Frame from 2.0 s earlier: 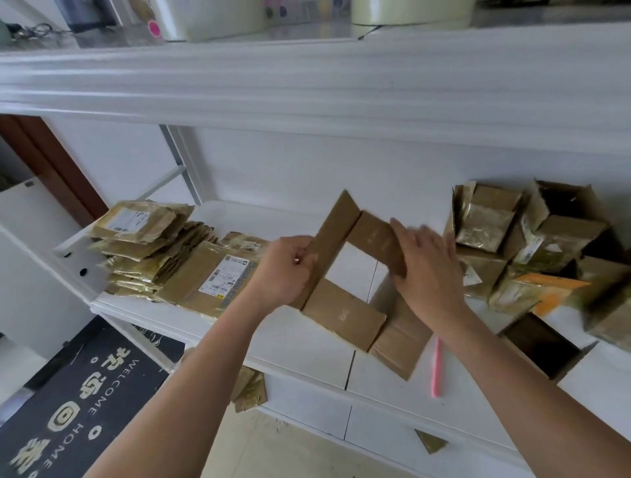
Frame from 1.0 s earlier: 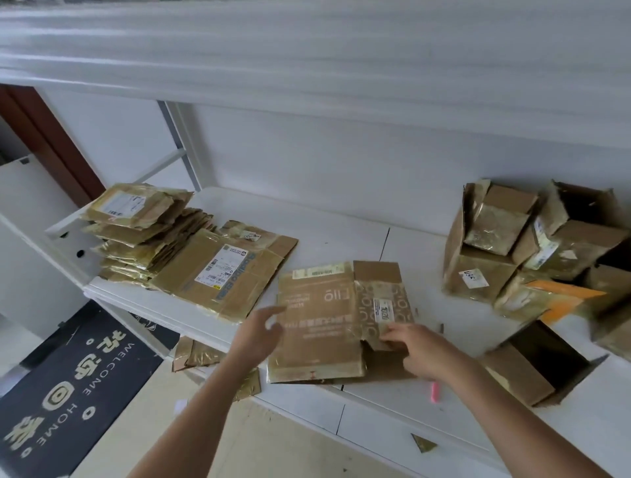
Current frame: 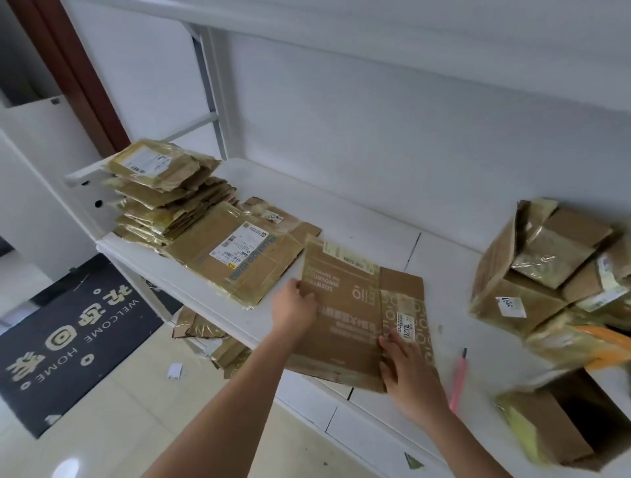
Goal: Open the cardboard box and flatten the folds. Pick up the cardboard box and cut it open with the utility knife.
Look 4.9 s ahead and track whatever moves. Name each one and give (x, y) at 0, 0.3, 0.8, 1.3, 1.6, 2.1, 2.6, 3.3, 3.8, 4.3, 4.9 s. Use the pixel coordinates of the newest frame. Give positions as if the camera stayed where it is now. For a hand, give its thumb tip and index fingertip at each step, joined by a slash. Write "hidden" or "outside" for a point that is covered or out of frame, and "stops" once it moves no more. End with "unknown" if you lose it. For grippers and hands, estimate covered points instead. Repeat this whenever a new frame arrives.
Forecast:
Ello printed cardboard box: (360, 317) (334, 274) (246, 239) (248, 250) (246, 250) (242, 241) stops
small taped box with shipping label: (567, 422) (567, 422) (567, 422) (567, 422) (567, 422) (567, 422) (567, 422) (474, 335) (365, 360) (393, 371) (468, 419)
pink utility knife: (458, 381) (458, 381) (458, 381) (458, 381) (458, 381) (458, 381) (458, 381) (458, 381) (458, 381) (493, 414) outside
left hand: (308, 291)/(305, 285) (275, 274)/(272, 269) (224, 258)/(194, 240) (235, 283)/(238, 258) (241, 289)/(238, 259) (282, 275)/(276, 252) (456, 363)/(450, 335) (486, 335)/(463, 309) (388, 336)/(370, 346) (434, 363)/(417, 329) (522, 439)/(492, 413)
right hand: (381, 356)/(380, 333) (361, 313)/(388, 285) (294, 257)/(289, 235) (270, 279)/(277, 254) (271, 278)/(278, 254) (320, 273)/(324, 245) (523, 405)/(548, 380) (582, 386)/(585, 377) (456, 360)/(444, 353) (500, 398)/(494, 390) (590, 412)/(596, 423)

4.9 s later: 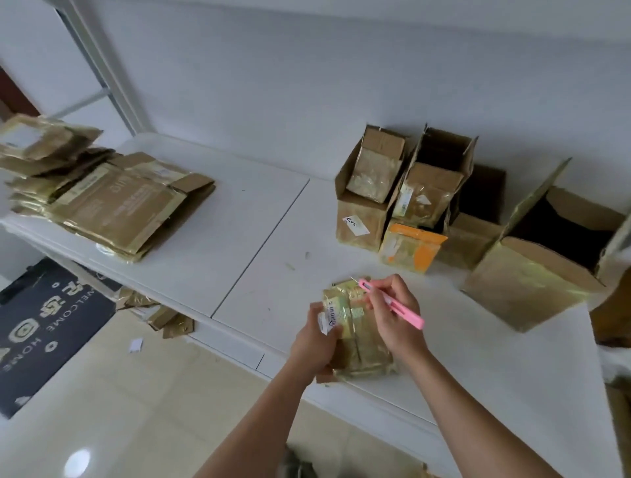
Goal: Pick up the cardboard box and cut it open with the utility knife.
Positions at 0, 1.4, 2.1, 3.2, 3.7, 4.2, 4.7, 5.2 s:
small taped box with shipping label: (355, 333) (362, 328) (353, 327) (335, 313) (336, 314) (343, 320) (336, 318) (307, 328)
pink utility knife: (392, 304) (381, 330) (420, 403) (420, 363) (413, 371) (438, 366) (399, 363) (396, 352)
left hand: (337, 322)/(323, 309) (331, 321)/(328, 290) (328, 322)/(328, 293) (350, 330)/(349, 285) (350, 328)/(351, 284) (349, 337)/(352, 294) (347, 323)/(314, 296) (314, 342)/(320, 290)
right hand: (370, 287)/(371, 294) (356, 311)/(360, 322) (380, 375)/(388, 389) (402, 329)/(397, 337) (394, 335)/(392, 347) (411, 330)/(408, 338) (388, 326)/(386, 329) (373, 320)/(367, 325)

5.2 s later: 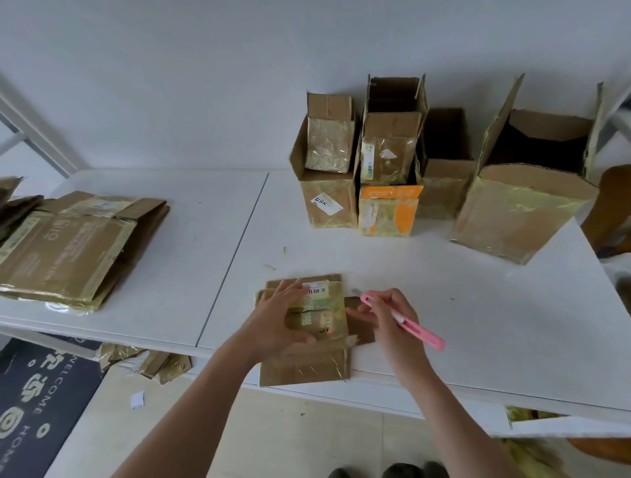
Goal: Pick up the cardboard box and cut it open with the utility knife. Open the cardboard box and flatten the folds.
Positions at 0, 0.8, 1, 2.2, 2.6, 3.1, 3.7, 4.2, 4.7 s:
small taped box with shipping label: (311, 328) (310, 330) (309, 331) (311, 324) (274, 326) (272, 327) (285, 320) (287, 325) (282, 324)
pink utility knife: (404, 321) (391, 324) (398, 341) (375, 320) stops
left hand: (315, 339)/(307, 281) (317, 342)/(308, 284) (317, 340)/(310, 284) (301, 333)/(284, 285) (253, 322)/(229, 295) (254, 323)/(231, 300) (254, 321)/(233, 295) (269, 304)/(247, 304) (261, 305)/(238, 298)
right hand: (371, 296)/(366, 303) (360, 301)/(357, 311) (363, 318)/(363, 329) (381, 296)/(358, 270) (278, 319)/(286, 292) (277, 302)/(284, 291) (305, 274)/(305, 278) (301, 314)/(303, 283) (303, 314)/(305, 282)

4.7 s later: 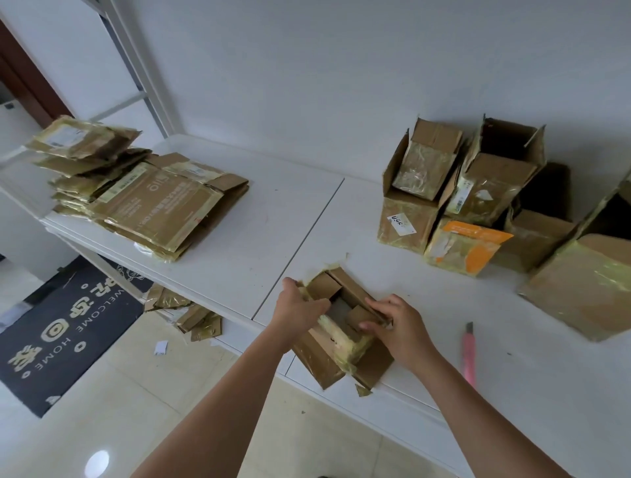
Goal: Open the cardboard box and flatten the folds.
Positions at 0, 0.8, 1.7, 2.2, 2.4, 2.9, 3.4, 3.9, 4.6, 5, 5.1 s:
small taped box with shipping label: (337, 325) (349, 295) (341, 311) (344, 313) (347, 309) (288, 247) (165, 198) (77, 131) (108, 165) (110, 170) (111, 171)
left hand: (323, 302)/(302, 289) (314, 310)/(303, 275) (252, 305)/(257, 295) (319, 327)/(315, 295) (303, 304)/(305, 289) (224, 263)/(219, 252) (107, 229)/(98, 222) outside (66, 177)/(58, 160) (83, 185)/(95, 159) (84, 189)/(99, 160)
right hand: (359, 321)/(366, 292) (380, 302)/(420, 271) (376, 347)/(339, 328) (349, 335)/(350, 302) (350, 336)/(354, 303) (320, 278)/(339, 243) (168, 208)/(172, 183) (73, 139)/(87, 121) (111, 165)/(121, 154) (100, 175)/(111, 153) (96, 185)/(110, 158)

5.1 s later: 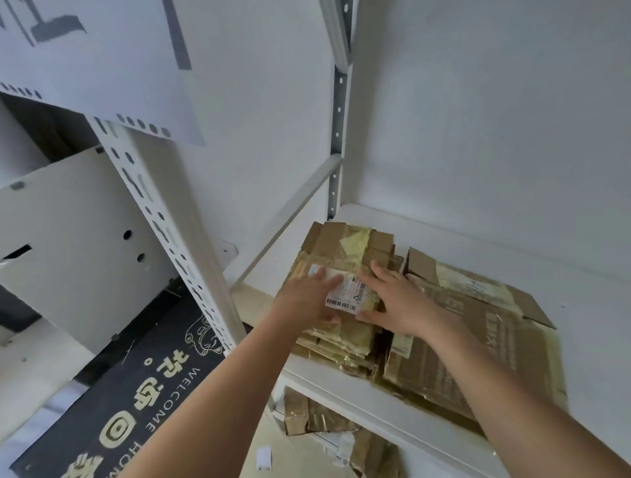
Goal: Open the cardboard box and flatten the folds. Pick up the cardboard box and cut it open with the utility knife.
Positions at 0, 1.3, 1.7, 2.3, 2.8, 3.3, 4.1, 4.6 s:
small taped box with shipping label: (343, 278) (345, 254) stops
left hand: (336, 318)/(344, 269) (571, 376)/(546, 327) outside outside outside outside outside outside
right hand: (356, 313)/(358, 265) outside outside outside outside outside outside outside

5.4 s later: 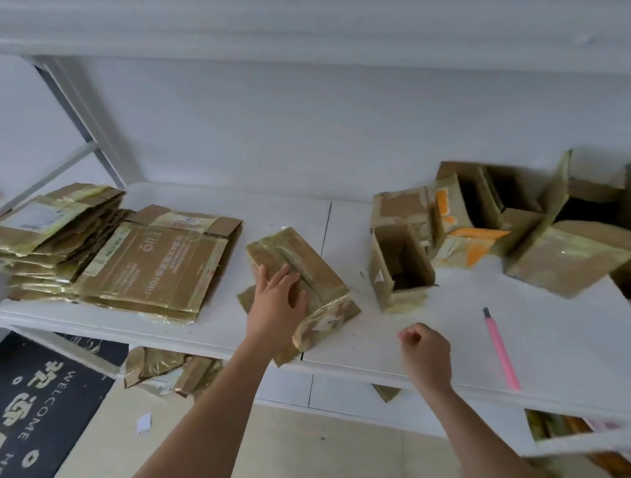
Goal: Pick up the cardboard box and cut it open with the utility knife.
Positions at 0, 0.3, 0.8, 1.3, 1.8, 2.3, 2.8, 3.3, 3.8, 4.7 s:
pink utility knife: (501, 348) (495, 330) (488, 272) (348, 255) (306, 246) (333, 273) (409, 310) (424, 301) (386, 294) (375, 324)
cardboard box with small white sticker: (299, 291) (305, 289) (309, 289) (299, 286) (287, 282) (290, 283) (292, 273) (309, 280) stops
left hand: (303, 288)/(295, 270) (302, 288)/(295, 272) (300, 292)/(296, 273) (305, 299)/(298, 272) (292, 304)/(276, 253) (289, 302)/(273, 255) (299, 283)/(267, 262) (328, 280)/(319, 253) (329, 284)/(323, 252) (327, 285)/(324, 252)
right hand: (407, 338)/(396, 339) (482, 351)/(483, 333) (493, 289)/(480, 264) (322, 239)/(321, 248) (285, 242)/(283, 243) (304, 277)/(308, 284) (365, 292)/(370, 300) (411, 277)/(400, 280) (368, 269)/(368, 272) (354, 294)/(356, 304)

